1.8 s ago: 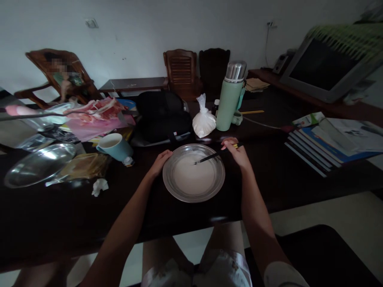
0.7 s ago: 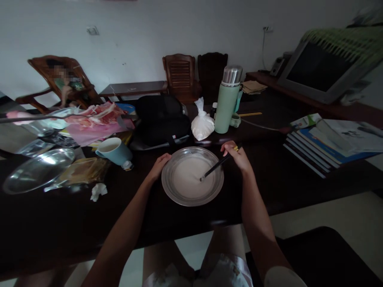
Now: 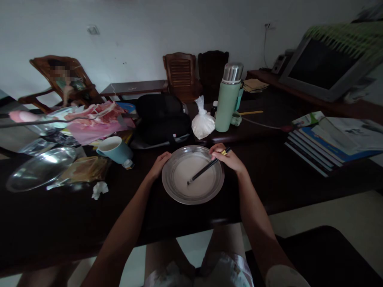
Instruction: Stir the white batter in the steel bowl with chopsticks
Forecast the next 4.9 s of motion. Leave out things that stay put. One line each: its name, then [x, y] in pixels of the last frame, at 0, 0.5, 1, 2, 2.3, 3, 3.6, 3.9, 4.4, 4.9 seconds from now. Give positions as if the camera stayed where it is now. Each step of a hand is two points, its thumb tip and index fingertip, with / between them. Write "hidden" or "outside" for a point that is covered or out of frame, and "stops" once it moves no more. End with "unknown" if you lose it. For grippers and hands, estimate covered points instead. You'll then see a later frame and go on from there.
pair of black chopsticks with gold bands: [209, 165] [210, 164] [213, 165] [215, 166] [217, 154] [216, 164] [208, 165] [219, 161] stops
right hand: [212, 153]/[212, 161] [212, 152]/[212, 159] [216, 151]/[216, 161] [219, 148]/[217, 159] [226, 141]/[223, 151] [220, 146]/[219, 158] [212, 152]/[211, 160] [225, 143]/[223, 155] stops

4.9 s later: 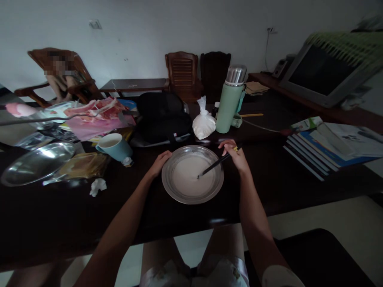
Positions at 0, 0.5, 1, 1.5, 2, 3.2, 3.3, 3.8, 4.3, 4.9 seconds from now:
pair of black chopsticks with gold bands: [218, 162] [223, 159] [221, 157] [220, 159] [220, 161] [207, 163] [210, 157] [199, 162] [205, 164] [200, 169]
left hand: [174, 153]/[170, 159] [174, 154]/[171, 159] [174, 153]/[170, 159] [174, 154]/[170, 159] [173, 155]/[170, 159] [172, 272]/[180, 268] [173, 274]/[179, 275] [147, 172]/[144, 180] [146, 173]/[143, 185] [145, 173]/[146, 183]
right hand: [224, 145]/[222, 156] [231, 142]/[228, 153] [230, 141]/[226, 150] [226, 144]/[223, 155] [225, 144]/[222, 158] [211, 147]/[209, 157] [215, 143]/[213, 153] [203, 150]/[201, 159] [212, 151]/[207, 162] [205, 158]/[202, 167]

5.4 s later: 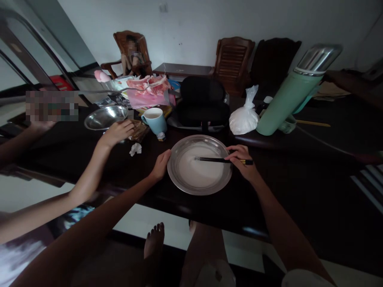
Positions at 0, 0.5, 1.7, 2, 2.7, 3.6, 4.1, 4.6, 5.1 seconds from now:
pair of black chopsticks with gold bands: [224, 160] [234, 158] [233, 161] [229, 160] [228, 160] [227, 165] [227, 161] [230, 162] [224, 166]
right hand: [232, 156]/[227, 160] [242, 150]/[233, 159] [244, 150]/[235, 160] [237, 152]/[230, 159] [236, 153]/[229, 159] [238, 152]/[230, 163] [236, 153]/[230, 160] [240, 151]/[232, 161] [233, 155]/[227, 164]

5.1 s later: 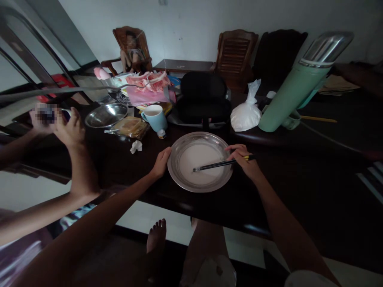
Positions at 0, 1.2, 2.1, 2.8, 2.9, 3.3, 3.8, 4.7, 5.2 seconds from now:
pair of black chopsticks with gold bands: [224, 163] [226, 158] [231, 163] [235, 161] [225, 164] [224, 164] [226, 157] [234, 158] [226, 163]
right hand: [234, 152]/[228, 161] [233, 151]/[228, 158] [239, 149]/[231, 160] [243, 147]/[235, 160] [235, 152]/[229, 161] [234, 152]/[229, 161] [233, 151]/[229, 157] [241, 146]/[234, 157] [235, 151]/[229, 160]

